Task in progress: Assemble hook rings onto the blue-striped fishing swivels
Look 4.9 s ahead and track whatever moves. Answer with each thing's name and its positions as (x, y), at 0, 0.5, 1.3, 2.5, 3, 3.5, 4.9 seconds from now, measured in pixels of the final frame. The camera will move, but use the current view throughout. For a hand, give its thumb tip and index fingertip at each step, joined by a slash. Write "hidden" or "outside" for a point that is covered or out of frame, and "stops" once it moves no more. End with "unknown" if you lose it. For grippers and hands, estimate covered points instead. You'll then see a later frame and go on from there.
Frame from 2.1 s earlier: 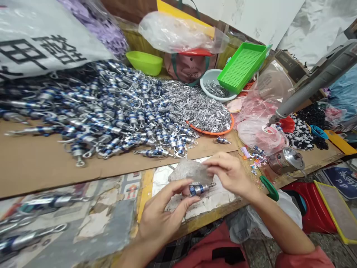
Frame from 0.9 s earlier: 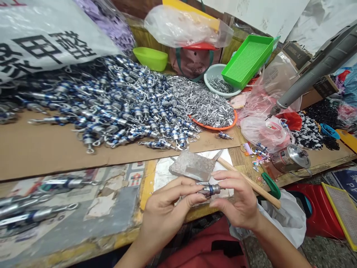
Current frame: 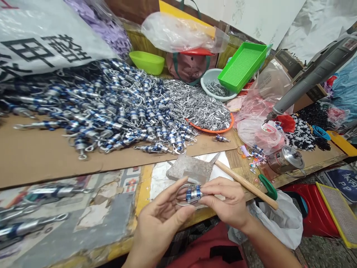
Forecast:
blue-striped metal swivel: (193, 194) (195, 188) (193, 188) hidden hidden (192, 188) (52, 190)
left hand: (192, 200)/(187, 179) (193, 188)/(179, 176) (193, 189)/(179, 176) unknown
right hand: (198, 200)/(195, 196) (208, 180)/(204, 169) (197, 161)/(192, 166) (230, 178)/(227, 170) (293, 170)/(297, 165) (230, 179)/(228, 172) (231, 168)/(230, 160)

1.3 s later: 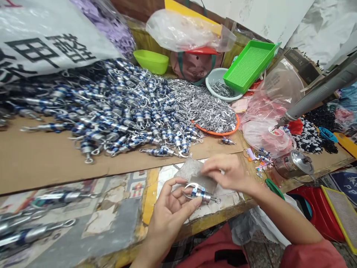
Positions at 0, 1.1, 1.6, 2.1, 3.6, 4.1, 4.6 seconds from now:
blue-striped metal swivel: (200, 194) hidden hidden (199, 194) (59, 196) hidden hidden
right hand: (203, 166)/(199, 171) (238, 184)/(234, 175) (300, 174)/(304, 168) (235, 183)/(234, 176) (236, 171)/(235, 162) (235, 172)/(234, 163) (207, 143)/(201, 143)

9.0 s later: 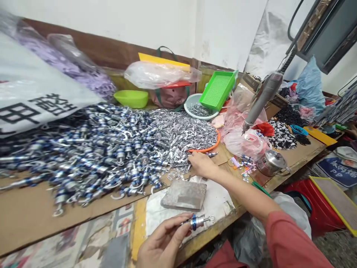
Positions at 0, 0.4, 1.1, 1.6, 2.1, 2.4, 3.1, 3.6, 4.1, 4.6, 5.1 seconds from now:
blue-striped metal swivel: hidden (195, 220) (191, 218) (191, 221) (184, 220) (185, 220) (186, 221) (189, 213) (189, 213) (185, 212) (190, 213)
right hand: (194, 164)/(190, 164) (195, 166)/(191, 167) (195, 214)/(186, 216) (202, 228)/(191, 233) (192, 224)/(185, 218) (198, 223)/(185, 225) (194, 224)/(188, 221) (200, 164)/(198, 168) (191, 194)/(187, 201) (198, 207)/(191, 211) (228, 193)/(217, 184)

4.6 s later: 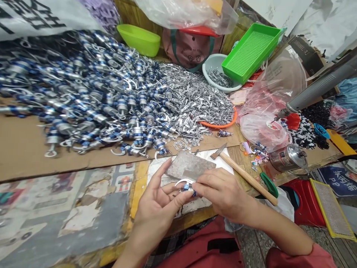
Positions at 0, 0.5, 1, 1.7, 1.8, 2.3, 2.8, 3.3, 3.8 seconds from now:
wooden-handled hammer: (246, 176) (244, 179) (243, 192) (248, 187) (249, 187) (254, 182) stops
left hand: (194, 188)/(169, 160) (193, 188)/(167, 161) (194, 188)/(166, 161) (189, 188)/(189, 189) (190, 188)/(190, 189) (192, 188)/(193, 173) (192, 193)/(196, 185) (188, 197)/(192, 200) (192, 202)/(185, 176)
right hand: (207, 189)/(197, 189) (239, 180)/(229, 168) (242, 193)/(230, 178) (200, 144)/(198, 147) (204, 141)/(201, 144) (194, 191)/(190, 193) (197, 194)/(191, 193) (208, 205)/(197, 206) (201, 194)/(197, 192)

